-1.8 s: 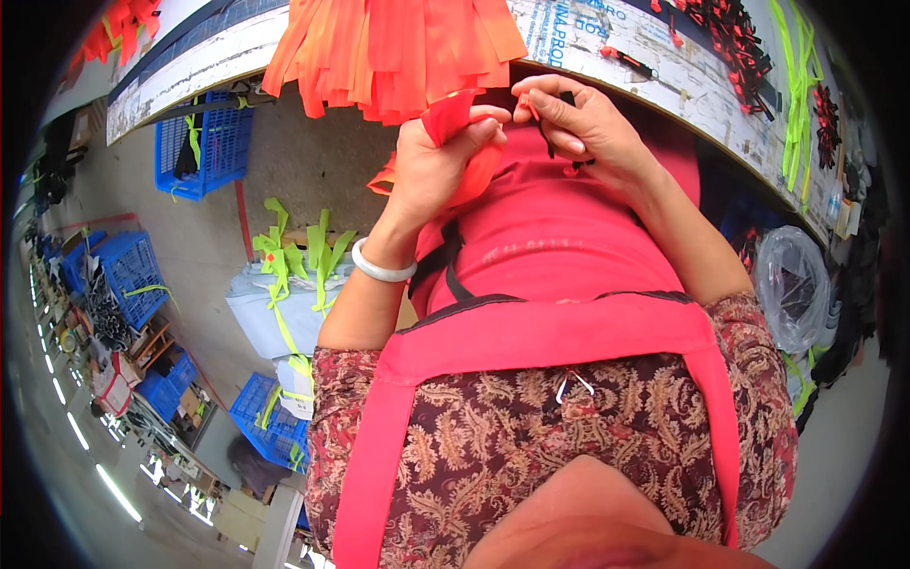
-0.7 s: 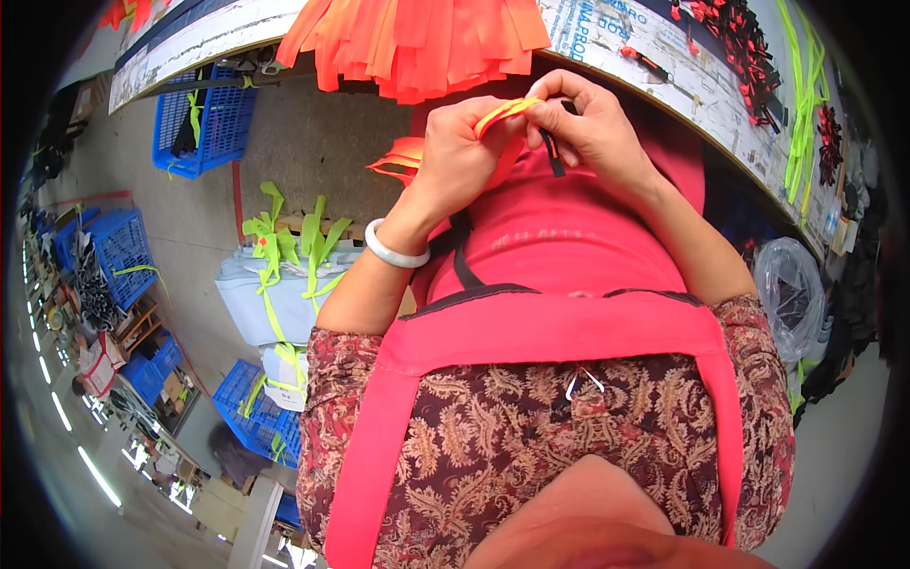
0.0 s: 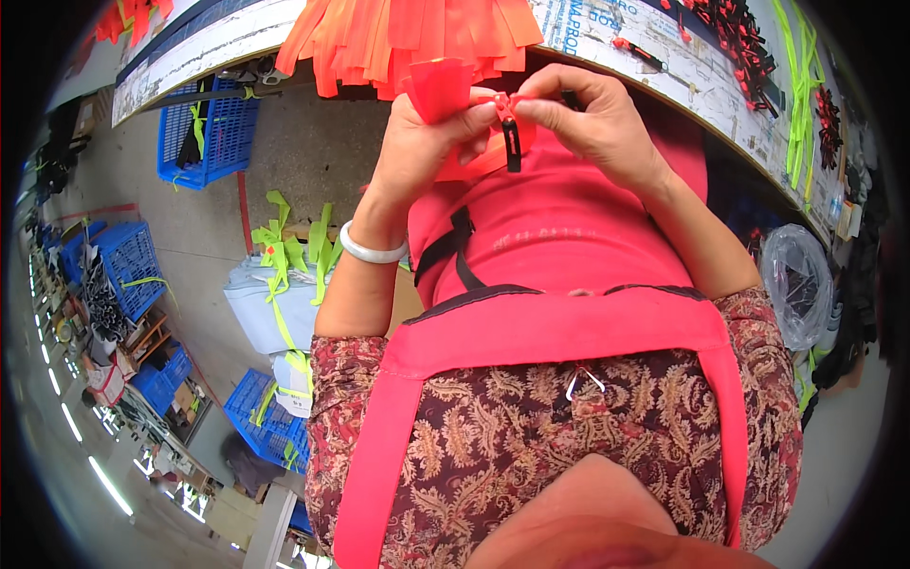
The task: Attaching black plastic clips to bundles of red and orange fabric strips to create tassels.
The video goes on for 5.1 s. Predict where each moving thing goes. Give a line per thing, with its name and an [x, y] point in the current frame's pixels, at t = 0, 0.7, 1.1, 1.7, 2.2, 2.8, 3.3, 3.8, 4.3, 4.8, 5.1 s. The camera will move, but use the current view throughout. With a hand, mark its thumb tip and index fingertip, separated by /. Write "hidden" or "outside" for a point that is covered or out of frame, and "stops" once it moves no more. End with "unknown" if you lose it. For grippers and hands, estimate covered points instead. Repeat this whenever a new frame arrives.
bunch of orange fabric strips: [439, 94] [439, 105] [441, 93] [466, 116] [478, 119] [477, 126] [487, 129] [487, 115] [447, 109] [429, 89] [462, 105]
black clip with red head: [512, 141] [504, 162] [516, 143] [507, 148] [511, 149] [502, 154] [508, 153] [500, 151] [503, 134] [496, 126] [522, 143]
orange fabric strip: [491, 154] [479, 169] [485, 161] [495, 145] [493, 155] [489, 160] [498, 155] [504, 153] [481, 150] [509, 109] [498, 167]
left hand: [489, 105]/[496, 98] [489, 124]/[497, 115] [495, 110]/[501, 107] [504, 118]/[509, 106] [507, 122]/[516, 112] [507, 129]/[512, 122] [515, 127]/[521, 118] [512, 120]/[521, 113] [500, 111]/[497, 109] [497, 97]/[497, 91] [518, 111]/[516, 104]
right hand: [529, 102]/[521, 104] [523, 134]/[526, 137] [523, 113]/[521, 113] [512, 127]/[508, 103] [513, 126]/[512, 107] [508, 134]/[510, 116] [515, 127]/[519, 112] [515, 123]/[518, 108] [514, 119]/[517, 106] [524, 98]/[525, 103] [523, 97]/[529, 101]

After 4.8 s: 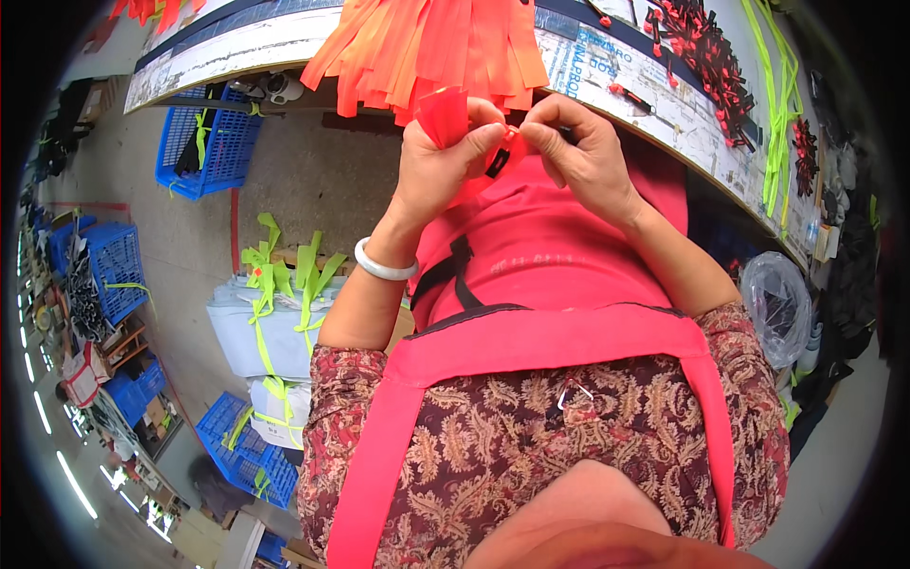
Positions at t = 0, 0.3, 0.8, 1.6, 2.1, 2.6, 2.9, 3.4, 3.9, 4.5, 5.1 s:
bunch of orange fabric strips: [442, 119] [470, 137] [465, 125] [435, 120] [491, 151] [475, 122] [484, 121] [485, 118] [372, 24] [355, 66] [462, 57]
black clip with red head: [499, 158] [521, 176] [496, 162] hidden hidden hidden hidden hidden hidden hidden hidden
orange fabric strip: [512, 144] [498, 196] [494, 183] hidden hidden hidden hidden hidden hidden hidden hidden
left hand: [502, 131]/[502, 126] [520, 145]/[517, 139] [508, 127]/[503, 137] [489, 125]/[491, 121] [531, 167]/[531, 165] [516, 142]/[519, 139] [523, 139]/[524, 139] [523, 134]/[526, 135] [404, 6]/outside [416, 48]/[410, 35] [488, 64]/[489, 55]
right hand: [526, 134]/[526, 139] [524, 133]/[529, 137] [509, 145]/[510, 139] [516, 14]/[522, 17] [557, 107]/[563, 85] [535, 104]/[541, 110] outside outside outside outside outside/[520, 1]

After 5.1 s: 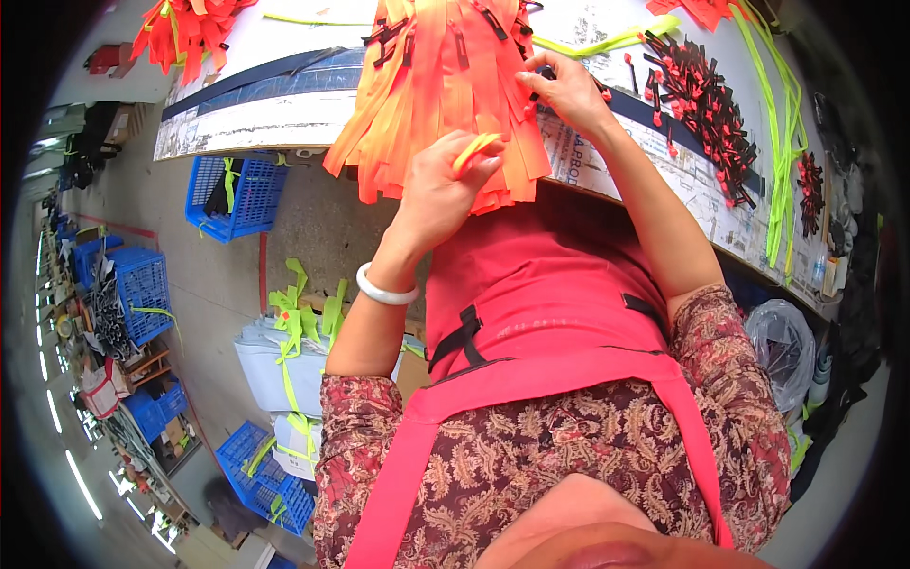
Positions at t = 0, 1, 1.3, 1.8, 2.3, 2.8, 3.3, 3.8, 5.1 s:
bunch of orange fabric strips: [471, 154] [475, 134] [463, 164] [487, 201] [482, 207] [500, 237] [476, 225] stops
black clip with red head: hidden hidden hidden hidden hidden hidden [520, 221] [530, 217] [542, 211]
orange fabric strip: hidden hidden hidden hidden [510, 208] [517, 246] [500, 266] stops
left hand: [494, 162]/[495, 150] [492, 138]/[495, 119] [506, 176]/[512, 176] [514, 224]/[519, 229] [501, 204]/[504, 195] [517, 233]/[519, 227] stops
right hand: [520, 77]/[526, 76] [526, 140]/[529, 135] [523, 149]/[519, 148] [513, 195]/[510, 186] [528, 197]/[523, 200] [524, 225]/[527, 228] [532, 224]/[524, 222] [535, 220]/[528, 216] [545, 217]/[539, 205]

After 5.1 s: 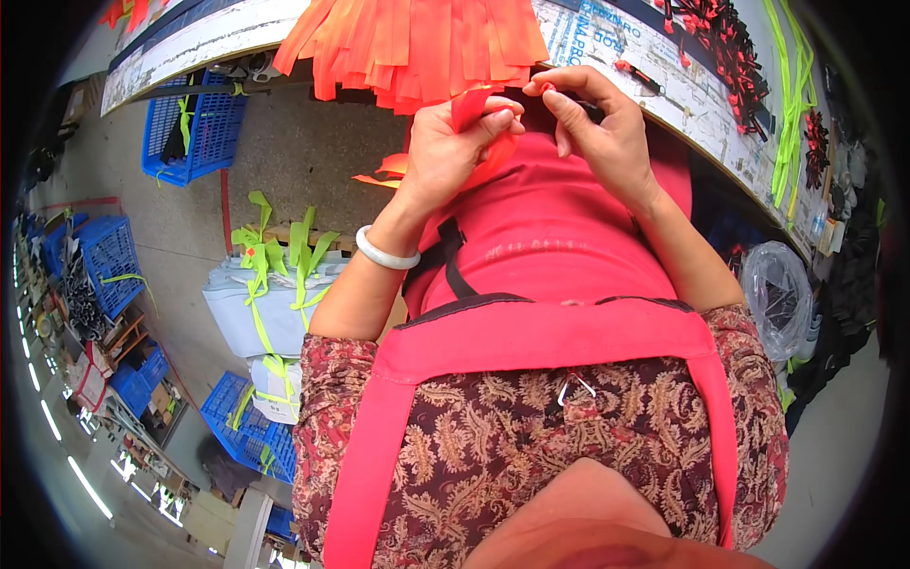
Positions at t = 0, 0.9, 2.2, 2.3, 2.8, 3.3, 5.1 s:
bunch of orange fabric strips: [466, 112] [484, 125] [430, 102] [432, 102] [434, 108] [449, 102] [472, 132]
black clip with red head: [545, 92] [547, 116] [492, 151] [492, 151] [505, 155] [539, 97] [490, 160]
orange fabric strip: [496, 156] [499, 164] [516, 122] [515, 124] [515, 134] [512, 136] [503, 124]
left hand: [509, 114]/[519, 108] [516, 130]/[524, 128] [483, 111]/[495, 103] [483, 111]/[495, 103] [488, 120]/[498, 110] [508, 109]/[513, 101] [497, 126]/[511, 119]
right hand: [549, 99]/[540, 87] [540, 128]/[534, 108] [527, 118]/[523, 115] [526, 121]/[523, 117] [524, 131]/[527, 129] [528, 99]/[523, 91] [507, 133]/[509, 117]

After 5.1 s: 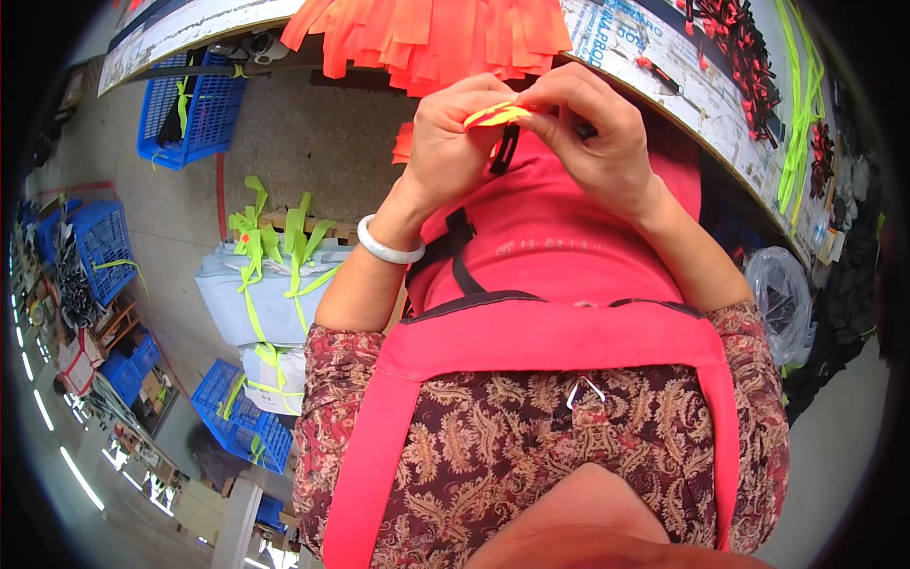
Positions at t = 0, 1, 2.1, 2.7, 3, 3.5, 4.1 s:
bunch of orange fabric strips: [488, 118] [471, 94] [470, 73] [461, 58] [486, 71] [496, 106] [476, 105]
black clip with red head: [506, 148] [524, 136] outside outside outside hidden hidden
orange fabric strip: [523, 111] [500, 131] outside outside outside hidden hidden
orange fabric strip: hidden hidden hidden [508, 65] [526, 67] [519, 93] [511, 112]
left hand: [514, 113]/[530, 106] [518, 107]/[524, 104] [519, 91]/[521, 94] [488, 52]/[518, 69] [518, 62]/[519, 61] [518, 84]/[515, 82] [512, 96]/[507, 90]
right hand: [526, 120]/[530, 104] [537, 113]/[542, 102] [503, 48]/[489, 33] [549, 34]/[532, 43] [554, 53]/[542, 60] [536, 91]/[533, 103] [527, 92]/[527, 99]

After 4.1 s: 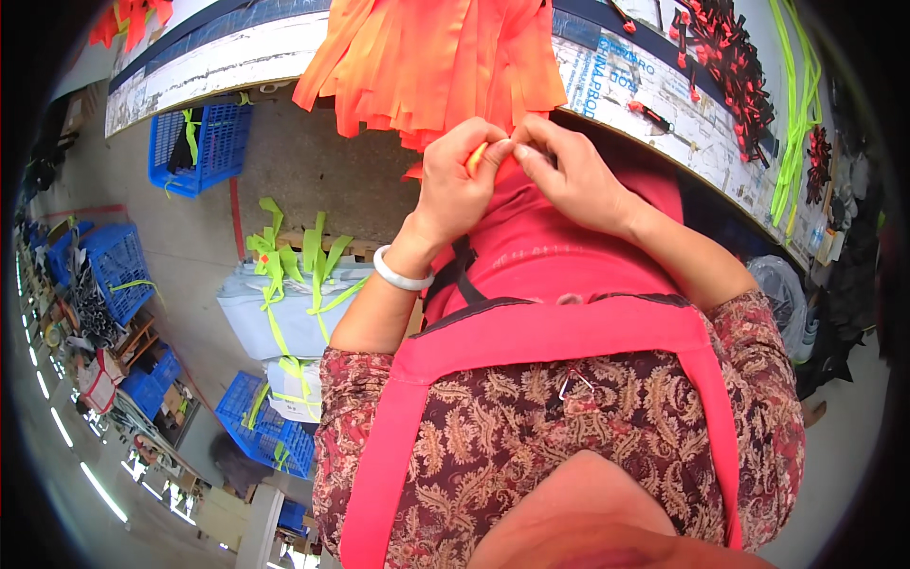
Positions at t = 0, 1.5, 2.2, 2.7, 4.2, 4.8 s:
bunch of orange fabric strips: [475, 159] [497, 160] [530, 180] [500, 167] [504, 171] [499, 163]
black clip with red head: hidden [596, 153] [575, 159] [561, 158] [570, 189] [572, 192]
orange fabric strip: [506, 165] [544, 184] [545, 190] [525, 197] stops
left hand: [506, 148]/[502, 145] [546, 166]/[547, 152] [552, 154]/[550, 155] [545, 161]/[543, 155] stops
right hand: [520, 147]/[520, 151] [566, 153]/[562, 150] [545, 161]/[541, 170] [554, 168]/[545, 160] [563, 153]/[555, 149] [554, 157]/[553, 153]

